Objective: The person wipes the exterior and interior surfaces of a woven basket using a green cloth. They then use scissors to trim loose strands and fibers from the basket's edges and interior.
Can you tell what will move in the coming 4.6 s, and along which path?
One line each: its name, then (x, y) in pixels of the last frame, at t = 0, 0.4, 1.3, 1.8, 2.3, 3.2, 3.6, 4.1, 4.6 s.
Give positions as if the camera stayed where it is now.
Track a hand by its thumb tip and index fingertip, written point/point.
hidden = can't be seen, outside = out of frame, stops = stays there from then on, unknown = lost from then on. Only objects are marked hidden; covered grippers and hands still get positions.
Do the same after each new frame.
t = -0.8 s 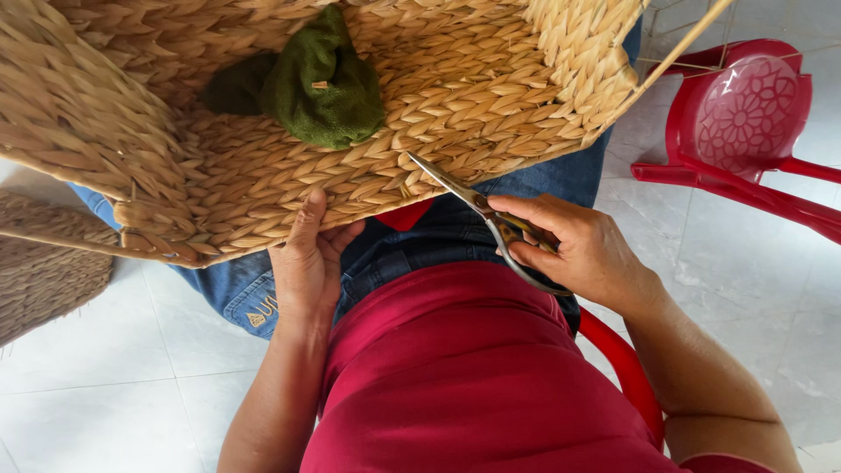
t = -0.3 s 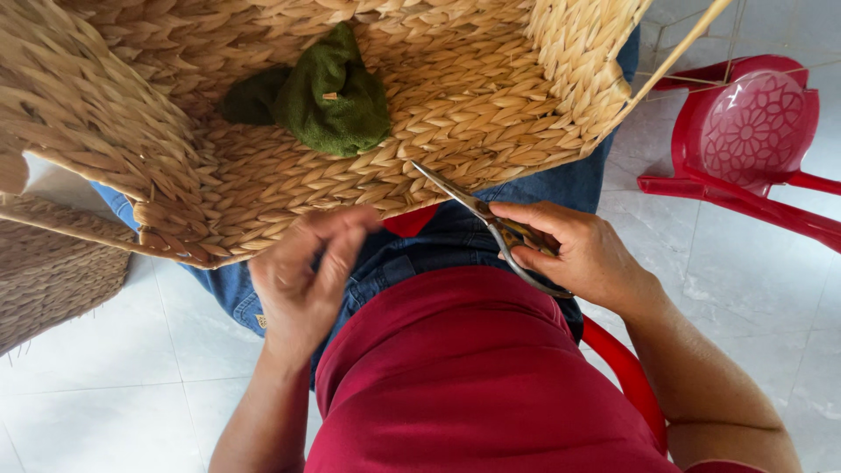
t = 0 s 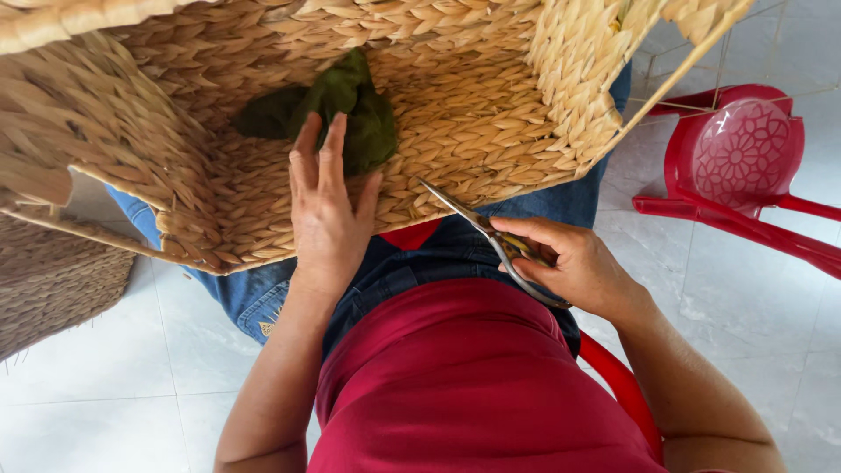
woven rectangular basket: (361, 99) (361, 99) (351, 25) (352, 40) (352, 56) (348, 19) (353, 21) (332, 17) (328, 19)
green cloth: (331, 116) (332, 114) (357, 90) (419, 108) (412, 115) (360, 92) outside outside outside
metal scissors: (495, 236) (501, 229) outside outside outside outside outside outside outside
left hand: (374, 176)/(335, 115) (375, 153)/(341, 98) (398, 124)/(408, 88) (436, 154)/(439, 103) (469, 155)/(456, 123) (395, 107)/(382, 69) outside outside outside
right hand: (511, 266)/(494, 221) (528, 257)/(525, 204) (598, 52)/outside (602, 57)/outside (609, 50)/outside (598, 49)/outside (594, 50)/outside (589, 45)/outside (584, 43)/outside

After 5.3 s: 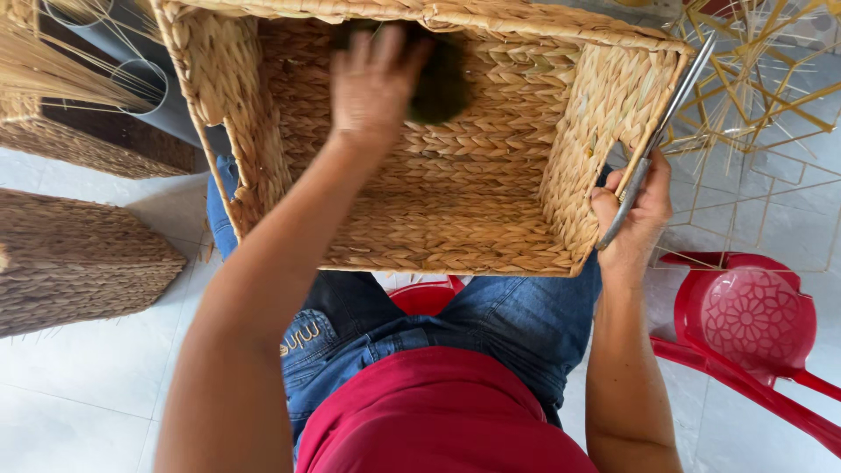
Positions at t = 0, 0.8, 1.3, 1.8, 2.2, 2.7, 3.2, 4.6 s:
woven rectangular basket: (414, 138) (421, 133) (419, 133) (416, 131) (411, 134) (432, 140) (446, 138) (461, 121)
green cloth: (414, 72) (521, 130) (331, 153) (456, 167) (455, 169) (425, 104) (434, 85) (473, 125)
metal scissors: (654, 142) (666, 144) (665, 145) (666, 146) (660, 154) (675, 139) (682, 146) (683, 143)
left hand: (372, 91)/(425, 29) (518, 167)/(555, 147) (329, 185)/(344, 178) (478, 198)/(486, 172) (416, 190)/(449, 173) (455, 137)/(428, 103) (391, 116)/(435, 75) (481, 158)/(495, 125)
right hand: (599, 191)/(641, 148) (606, 188)/(642, 150) (604, 190)/(643, 151) (603, 191)/(644, 152) (602, 194)/(645, 155) (611, 190)/(649, 152) (621, 187)/(661, 147) (619, 181)/(658, 142)

